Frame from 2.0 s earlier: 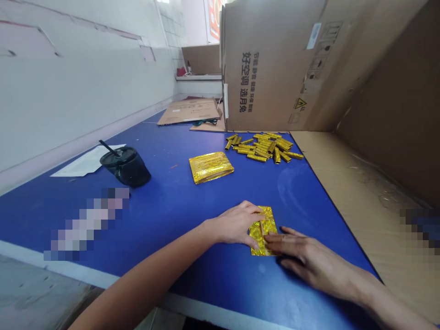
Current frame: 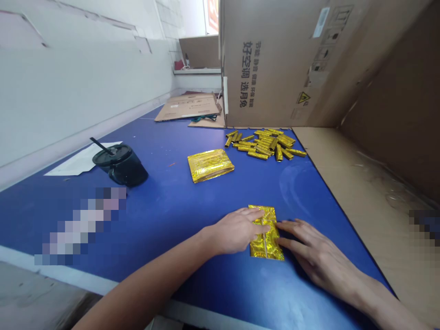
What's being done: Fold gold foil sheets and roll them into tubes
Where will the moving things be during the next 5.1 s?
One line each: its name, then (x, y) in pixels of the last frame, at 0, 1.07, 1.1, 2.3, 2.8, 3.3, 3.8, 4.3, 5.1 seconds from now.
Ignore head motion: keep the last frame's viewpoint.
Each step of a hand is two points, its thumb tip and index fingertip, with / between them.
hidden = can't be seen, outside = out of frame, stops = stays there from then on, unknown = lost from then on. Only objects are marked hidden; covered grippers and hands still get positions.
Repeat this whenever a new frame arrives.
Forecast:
folded gold foil sheet: (265, 233) (264, 232) (264, 232) (263, 222) stops
left hand: (255, 236)/(271, 229) (261, 259)/(273, 229) (261, 260)/(272, 229) (265, 247)/(272, 230) (265, 235)/(270, 213) (260, 229)/(274, 213) (254, 232)/(271, 223) (254, 238)/(271, 234) (253, 237)/(273, 231)
right hand: (294, 249)/(272, 241) (287, 257)/(274, 262) (287, 257)/(273, 261) (279, 234)/(274, 240) (279, 231)/(271, 220) (278, 230)/(274, 226) (277, 230)/(273, 223) (275, 230)/(272, 223) (279, 234)/(263, 218)

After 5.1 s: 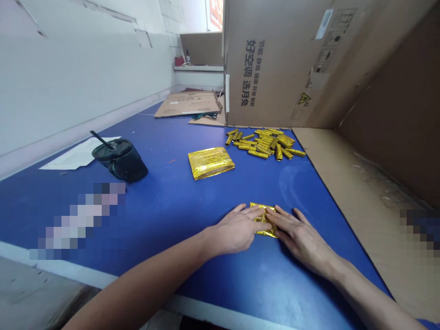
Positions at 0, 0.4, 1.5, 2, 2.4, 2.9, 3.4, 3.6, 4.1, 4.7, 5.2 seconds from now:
left hand: (253, 233)/(273, 228) (256, 226)/(251, 226) (256, 222)/(249, 228) (259, 223)/(260, 213) (261, 243)/(267, 219) (266, 269)/(270, 228) (265, 268)/(268, 227) (261, 271)/(265, 227) (257, 272)/(261, 226) (265, 289)/(263, 234) unknown

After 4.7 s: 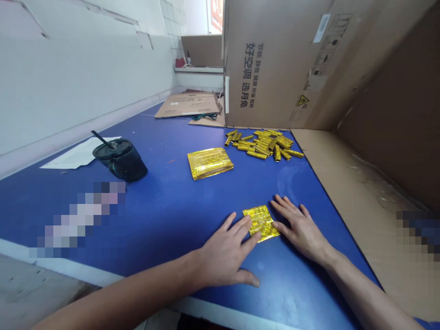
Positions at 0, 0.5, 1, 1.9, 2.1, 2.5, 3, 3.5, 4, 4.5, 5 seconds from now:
right hand: (275, 221)/(270, 203) (276, 222)/(279, 223) (278, 224)/(280, 231) (258, 258)/(254, 219) unknown

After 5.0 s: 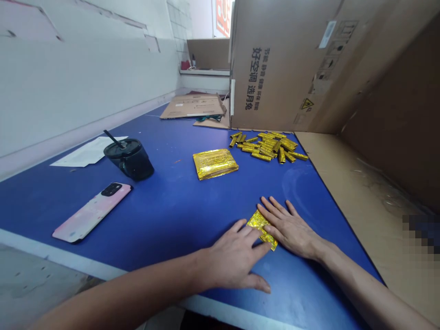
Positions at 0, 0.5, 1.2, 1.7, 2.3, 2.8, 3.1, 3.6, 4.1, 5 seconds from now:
left hand: (277, 296)/(275, 245) (283, 316)/(276, 244) (277, 304)/(275, 245) (280, 303)/(277, 245) (280, 306)/(275, 245) (278, 307)/(274, 247) (270, 292)/(270, 245) (281, 290)/(274, 247) (268, 248)/(266, 243) (263, 237)/(268, 243)
right hand: (265, 227)/(257, 207) (266, 223)/(257, 205) (266, 242)/(258, 212) (278, 228)/(270, 219) (278, 228)/(268, 213) (269, 265)/(259, 220) (272, 262)/(262, 221) (282, 250)/(268, 245) (285, 248)/(275, 247) (281, 239)/(276, 245)

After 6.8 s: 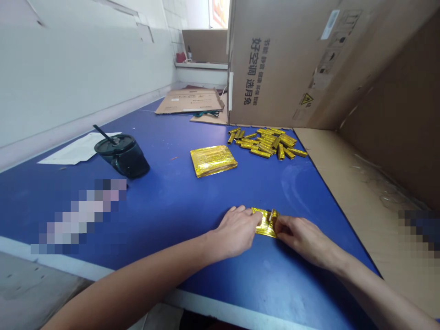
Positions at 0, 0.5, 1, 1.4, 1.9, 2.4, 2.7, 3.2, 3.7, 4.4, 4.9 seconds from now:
left hand: (252, 227)/(257, 226) (254, 241)/(257, 236) (275, 290)/(271, 235) (281, 291)/(272, 234) (280, 293)/(268, 235) (275, 273)/(272, 235) (263, 243)/(266, 235) (262, 236)/(265, 234) (261, 220)/(262, 224) (263, 211)/(262, 210) (264, 213)/(262, 214)
right hand: (284, 234)/(280, 238) (284, 243)/(275, 241) (285, 260)/(273, 237) (282, 262)/(271, 231) (282, 261)/(270, 232) (284, 250)/(267, 230) (283, 243)/(265, 231) (281, 238)/(264, 230) (280, 225)/(268, 224) (280, 214)/(275, 218) (280, 213)/(276, 210)

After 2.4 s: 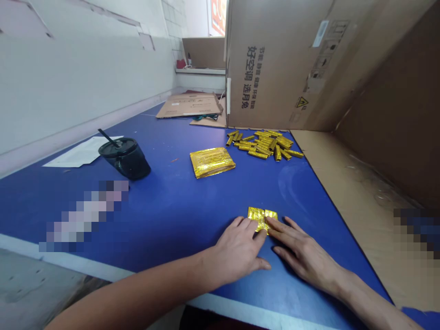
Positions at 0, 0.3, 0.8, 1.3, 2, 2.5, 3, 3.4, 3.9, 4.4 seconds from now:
folded gold foil sheet: (262, 221) (262, 220) (262, 217) (264, 216) (264, 215) (265, 214) (273, 220) (268, 237) (266, 237) (274, 244)
left hand: (271, 269)/(268, 232) (260, 241)/(263, 233) (258, 234)/(261, 232) (257, 219)/(259, 223) (260, 209)/(259, 209) (260, 211)/(258, 213) (270, 215)/(270, 217) (271, 224)/(271, 233) (265, 224)/(267, 228) (270, 229)/(271, 231)
right hand: (280, 247)/(263, 228) (278, 240)/(261, 229) (276, 236)/(261, 227) (275, 222)/(264, 221) (275, 212)/(271, 216) (275, 211)/(272, 209) (282, 214)/(278, 216) (277, 223)/(270, 224) (276, 222)/(268, 221) (274, 218)/(278, 230)

